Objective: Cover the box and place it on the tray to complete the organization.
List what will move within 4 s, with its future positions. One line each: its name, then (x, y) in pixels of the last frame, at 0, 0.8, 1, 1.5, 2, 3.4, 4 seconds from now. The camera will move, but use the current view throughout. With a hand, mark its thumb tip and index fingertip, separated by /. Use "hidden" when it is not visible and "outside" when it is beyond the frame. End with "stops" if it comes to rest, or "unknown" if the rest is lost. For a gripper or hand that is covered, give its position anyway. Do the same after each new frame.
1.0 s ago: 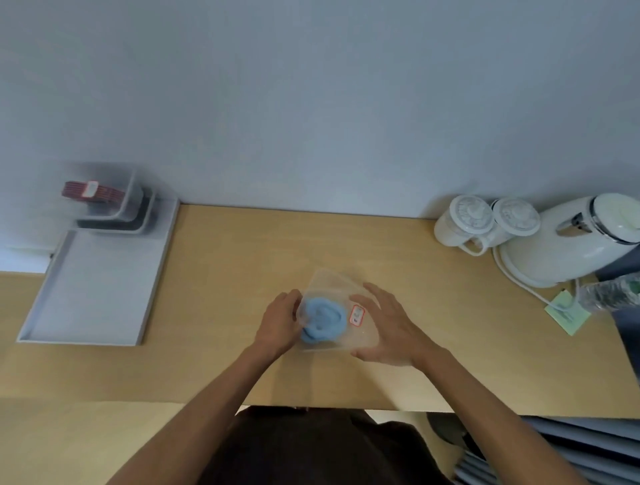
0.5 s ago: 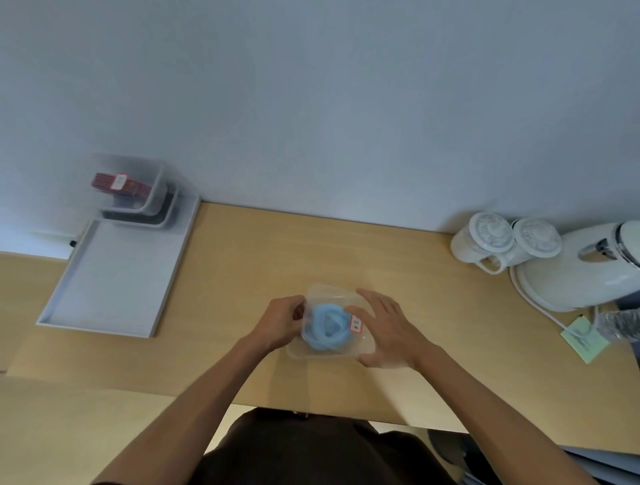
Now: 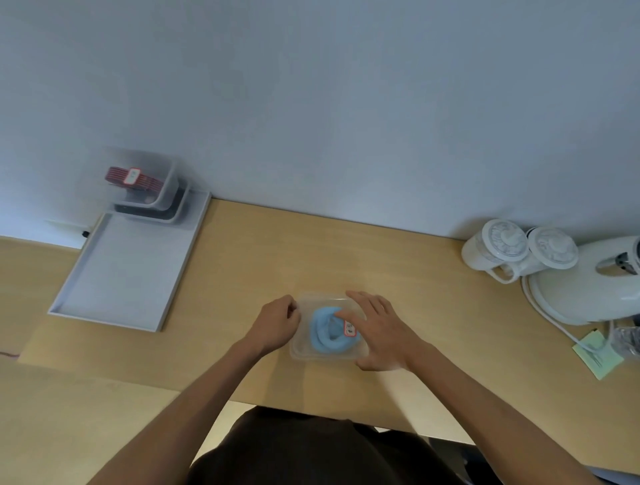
transparent plastic box: (332, 332) (331, 333) (331, 333) (332, 336) (337, 338) (338, 329) (319, 319)
transparent lid with label: (336, 325) (334, 328) (334, 329) (334, 332) (338, 333) (339, 325) (318, 315)
coiled blue strap: (334, 330) (334, 330) (334, 330) (334, 330) (334, 330) (334, 330) (314, 318)
left hand: (295, 310)/(295, 315) (287, 315)/(289, 313) (286, 315)/(292, 313) (287, 314)/(292, 313) (337, 365)/(336, 300) (328, 317)/(325, 286) (289, 310)/(276, 313)
right hand: (359, 355)/(337, 308) (354, 355)/(334, 310) (354, 357)/(334, 311) (351, 368)/(333, 313) (350, 365)/(338, 307) (349, 321)/(356, 295) (338, 312)/(360, 288)

